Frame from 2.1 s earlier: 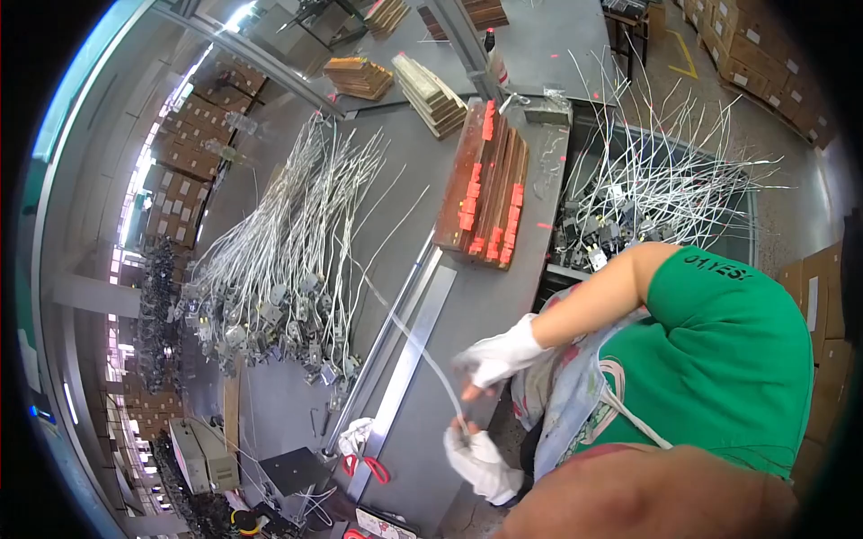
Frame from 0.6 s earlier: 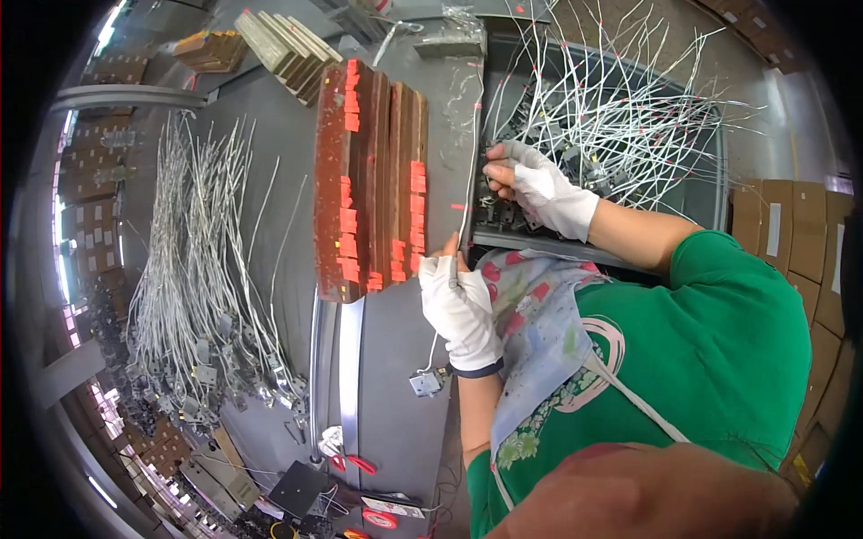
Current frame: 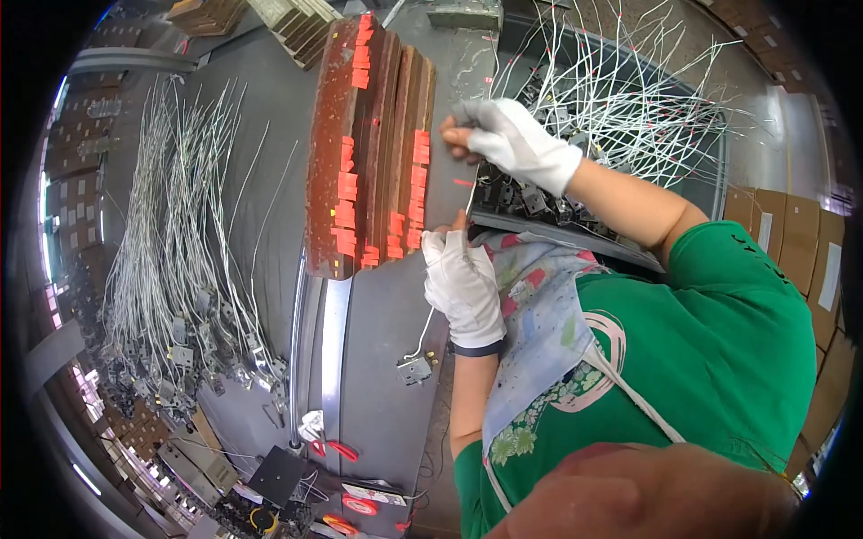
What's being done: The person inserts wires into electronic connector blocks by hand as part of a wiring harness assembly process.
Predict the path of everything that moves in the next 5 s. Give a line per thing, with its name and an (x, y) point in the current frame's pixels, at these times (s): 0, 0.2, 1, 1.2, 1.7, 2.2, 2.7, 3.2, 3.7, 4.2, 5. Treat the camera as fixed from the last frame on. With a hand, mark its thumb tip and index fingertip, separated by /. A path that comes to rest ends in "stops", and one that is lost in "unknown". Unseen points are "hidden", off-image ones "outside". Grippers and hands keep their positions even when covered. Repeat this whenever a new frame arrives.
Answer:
white wire with metal connector block: (469, 209) (469, 207) (471, 205) (469, 209) (455, 229) (526, 201) (532, 110) hidden hidden hidden hidden
white wire with metal connector block: hidden hidden hidden hidden hidden hidden hidden (262, 304) (243, 273) (374, 286) (468, 205)
left hand: (466, 246)/(460, 211) (467, 246)/(460, 212) (463, 245)/(461, 215) (465, 253)/(461, 220) (453, 272)/(448, 250) (514, 240)/(515, 215) (527, 262)/(520, 237) (288, 372)/(276, 367) (265, 358)/(263, 358) (388, 368)/(386, 369) (462, 253)/(460, 230)
right hand: (451, 136)/(455, 142) (426, 130)/(444, 142) (479, 185)/(485, 192) (475, 184)/(478, 190) (475, 212)/(491, 185) (550, 172)/(582, 129) (514, 97)/(505, 68) (609, 85)/(617, 76) (596, 151)/(599, 136) (416, 360)/(383, 303) (481, 107)/(467, 112)

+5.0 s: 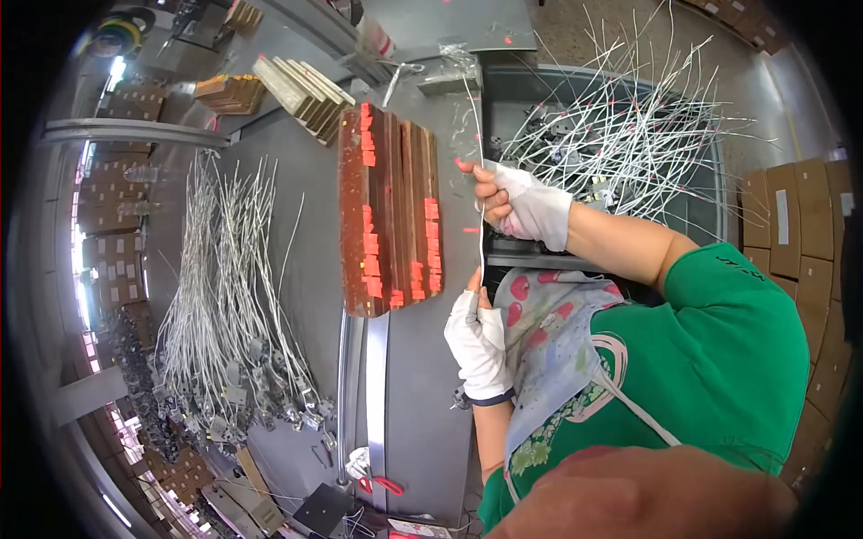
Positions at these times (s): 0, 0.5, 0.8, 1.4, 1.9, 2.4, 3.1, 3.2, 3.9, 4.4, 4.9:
white wire with metal connector block: (481, 249) (478, 247) (482, 255) (486, 273) (543, 179) (599, 140) hidden hidden hidden hidden hidden
white wire with metal connector block: hidden hidden hidden hidden hidden (284, 313) (316, 368) (335, 363) (404, 313) (481, 249) (483, 243)
left hand: (480, 292)/(476, 272) (474, 300)/(471, 276) (476, 296)/(476, 274) (475, 314)/(475, 293) (450, 337)/(438, 321) (308, 390)/(293, 377) (395, 458)/(389, 450) (427, 442)/(421, 437) (445, 423)/(424, 419) (480, 308)/(474, 290) (488, 265)/(480, 247)
right hand: (477, 162)/(466, 168) (479, 180)/(466, 190) (493, 232)/(494, 237) (491, 248)/(470, 200) (550, 129)/(546, 101) (594, 115)/(594, 107) (462, 386)/(449, 375) (445, 408)/(439, 397) (380, 280)/(370, 286) (466, 168)/(456, 168) (452, 198)/(451, 185)

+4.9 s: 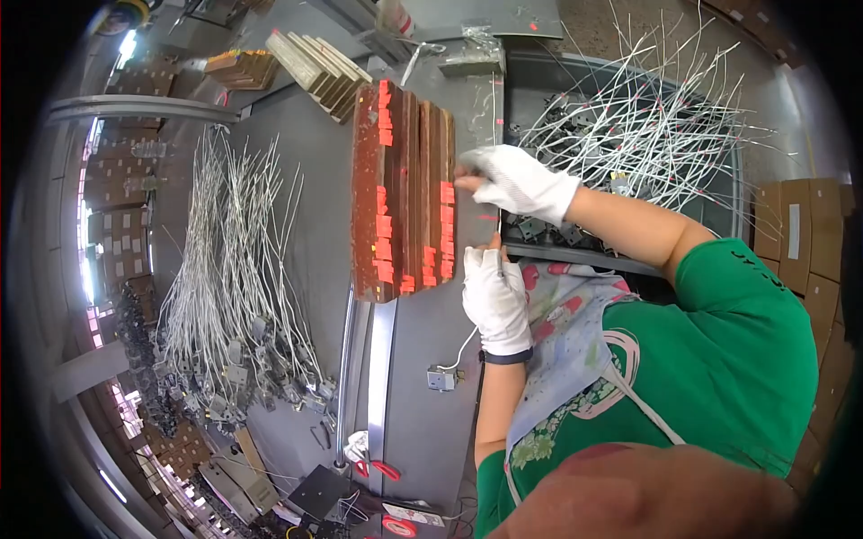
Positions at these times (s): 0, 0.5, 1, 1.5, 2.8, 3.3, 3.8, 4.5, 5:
white wire with metal connector block: (499, 229) (502, 227) (500, 225) (498, 228) (617, 140) hidden hidden hidden hidden
white wire with metal connector block: hidden hidden hidden hidden hidden (250, 300) (320, 315) (490, 242) (502, 238)
small red tape piece: hidden (455, 175) (518, 186) (515, 173) (635, 103) (561, 123) (481, 235) (461, 186) (519, 197)
left hand: (502, 253)/(496, 233) (506, 249)/(498, 232) (501, 250)/(497, 236) (501, 257)/(497, 239) (296, 349)/(292, 350) (277, 383)/(281, 380) (364, 377)/(367, 369) (496, 293)/(486, 272) (503, 275)/(500, 255)
right hand: (470, 182)/(469, 168) (454, 191)/(463, 181) (509, 206)/(517, 192) (505, 223)/(511, 180) (608, 109)/(622, 98) (544, 162)/(548, 127) (499, 274)/(477, 231) (466, 175)/(463, 190) (513, 215)/(514, 205)

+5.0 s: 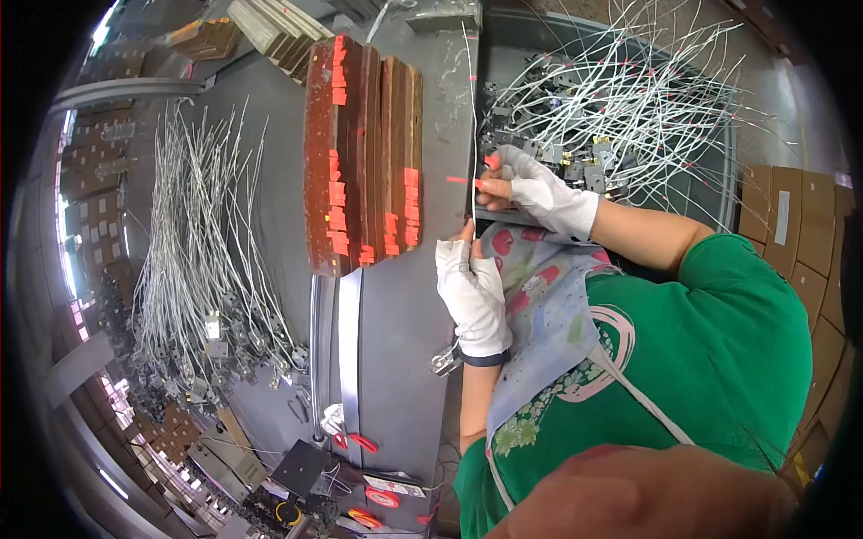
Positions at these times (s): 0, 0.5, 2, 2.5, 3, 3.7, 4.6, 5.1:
white wire with metal connector block: (473, 205) (477, 209) (504, 218) hidden hidden hidden hidden hidden
white wire with metal connector block: hidden hidden hidden (270, 283) (315, 355) (459, 213) (468, 199) (469, 207)
small red tape piece: (492, 160) (488, 154) (542, 131) (626, 36) (358, 354) (431, 147) (494, 162) (506, 163)
left hand: (474, 244)/(470, 222) (479, 248)/(474, 226) (511, 257)/(507, 228) (296, 333)/(291, 337) (392, 403)/(392, 404) (456, 261)/(449, 239) (464, 217)/(463, 201) (467, 226)/(464, 209)
right hand: (484, 180)/(487, 169) (479, 185)/(485, 166) (512, 206)/(523, 138) (595, 54)/(615, 36) (374, 386)/(365, 348) (439, 141)/(430, 150) (487, 183)/(490, 173) (490, 202)/(498, 174)

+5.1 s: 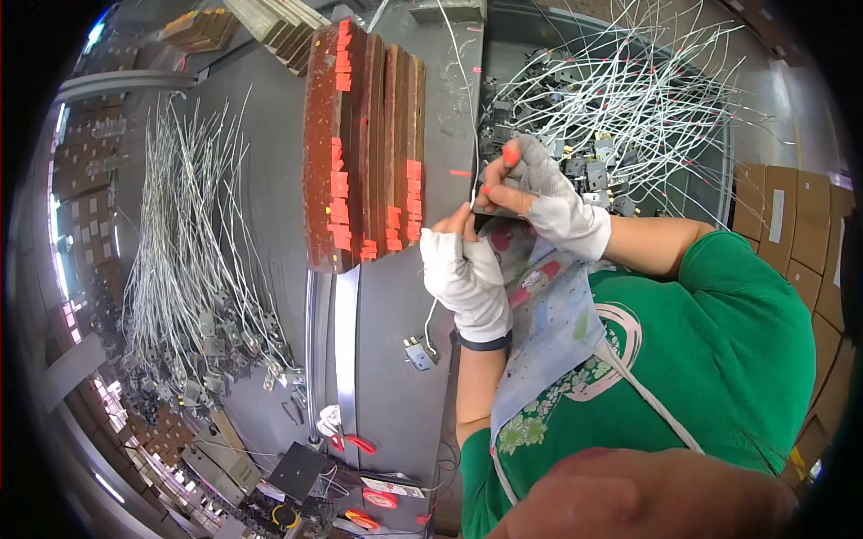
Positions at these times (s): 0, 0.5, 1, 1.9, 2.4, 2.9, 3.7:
white wire with metal connector block: (472, 199) (475, 234) (520, 147) hidden hidden hidden hidden
white wire with metal connector block: hidden hidden hidden (328, 308) (447, 229) (473, 188) (474, 181)
small red tape piece: (511, 155) (495, 174) (592, 81) (364, 330) (427, 172) (482, 132) hidden
left hand: (470, 219)/(468, 202) (467, 259)/(463, 246) (466, 262)/(451, 243) (382, 394)/(374, 388) (460, 295)/(428, 269) (474, 212)/(468, 196) (473, 218)/(468, 184)
right hand: (495, 194)/(502, 166) (483, 227)/(492, 185) (550, 110)/(560, 88) (400, 369)/(376, 327) (435, 169)/(425, 176) (483, 146)/(475, 143) (477, 176)/(475, 180)

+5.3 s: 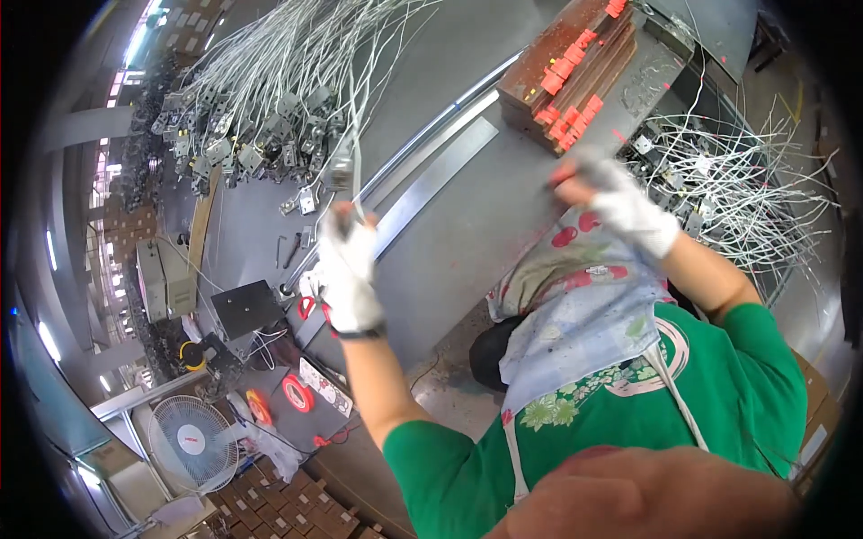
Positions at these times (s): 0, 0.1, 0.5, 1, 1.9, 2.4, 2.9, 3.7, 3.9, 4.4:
white wire with metal connector block: (356, 148) (401, 186) (472, 174) (608, 154) (610, 156) (643, 160) (772, 195) hidden hidden hidden
white wire with metal connector block: hidden (389, 82) (380, 70) (380, 70) (380, 70) (380, 70) (368, 71) (348, 191) (437, 132) (596, 156)
left hand: (362, 221)/(351, 211) (403, 267)/(393, 254) (452, 283)/(430, 256) (589, 176)/(593, 162) (593, 177)/(605, 160) (606, 180)/(617, 162) (422, 153)/(389, 129) (443, 315)/(448, 293) (460, 284)/(461, 267) (568, 211)/(575, 175)
right hand: (566, 189)/(559, 173) (493, 233)/(483, 209) (492, 108)/(470, 107) (633, 105)/(613, 107) (625, 144)/(614, 146) (667, 148)/(679, 89) (775, 178)/(780, 182) (571, 109)/(574, 117) (566, 114)/(578, 109) (621, 111)/(607, 110)

